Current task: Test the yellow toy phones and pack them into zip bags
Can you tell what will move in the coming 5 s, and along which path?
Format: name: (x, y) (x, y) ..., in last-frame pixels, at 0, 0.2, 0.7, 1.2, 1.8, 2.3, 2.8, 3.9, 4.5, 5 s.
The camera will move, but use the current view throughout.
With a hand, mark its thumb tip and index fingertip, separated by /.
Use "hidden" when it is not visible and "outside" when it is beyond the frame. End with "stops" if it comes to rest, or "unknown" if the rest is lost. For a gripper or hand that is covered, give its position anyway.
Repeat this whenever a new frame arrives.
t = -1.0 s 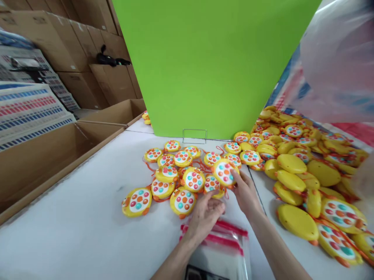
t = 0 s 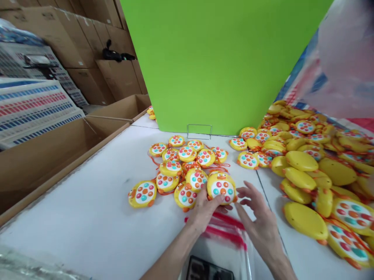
yellow duck toy phone: (221, 188) (227, 193) (234, 199) (233, 198) (232, 199) (232, 199) (234, 200) (232, 198) (231, 200) (226, 205)
left hand: (224, 194)/(219, 185) (226, 196)/(221, 184) (229, 201)/(222, 184) (227, 198)/(221, 183) (230, 200)/(222, 184) (231, 201)/(223, 184) (228, 200)/(224, 186) (230, 202)/(222, 184) (232, 203)/(224, 186) (225, 197)/(222, 190)
right hand: (237, 204)/(243, 182) (247, 196)/(244, 186) (245, 199)/(238, 192) (245, 200)/(237, 190) (244, 199)/(238, 189) (244, 200)/(238, 188) (242, 203)/(242, 185) (241, 202)/(239, 188) (239, 203)/(235, 190) (241, 206)/(235, 191)

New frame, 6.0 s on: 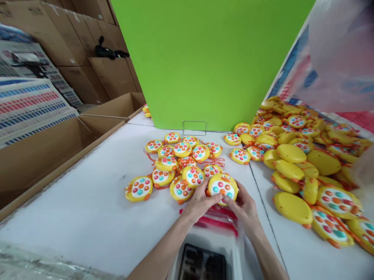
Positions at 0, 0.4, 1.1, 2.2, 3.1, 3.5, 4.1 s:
yellow duck toy phone: (223, 189) (223, 190) (223, 192) (186, 155) stops
yellow duck toy phone: (240, 156) (240, 156) (240, 156) (236, 162) (237, 192) (225, 202) (229, 207)
left hand: (223, 195)/(218, 178) (214, 185)/(211, 177) (224, 203)/(216, 179) (217, 189)/(219, 188) (223, 192)/(222, 186) (223, 192)/(224, 185) (231, 217)/(228, 189)
right hand: (228, 196)/(230, 180) (235, 193)/(231, 181) (232, 191)/(228, 186) (237, 171)/(235, 157) (236, 199)/(235, 187) (238, 214)/(225, 191) (246, 202)/(240, 192)

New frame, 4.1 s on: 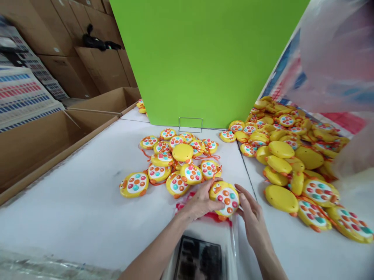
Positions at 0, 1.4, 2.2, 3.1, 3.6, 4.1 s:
yellow duck toy phone: (224, 198) (172, 164) stops
yellow duck toy phone: (227, 136) (227, 136) (224, 149) (217, 178) (227, 190) (226, 193)
left hand: (225, 208)/(223, 182) (214, 185)/(213, 180) (213, 180)/(213, 179) (219, 183)/(215, 171) (219, 189)/(217, 176) (221, 187)/(222, 180)
right hand: (239, 194)/(234, 185) (219, 144)/(221, 144) (231, 157)/(233, 156) (225, 202)/(232, 174) unknown

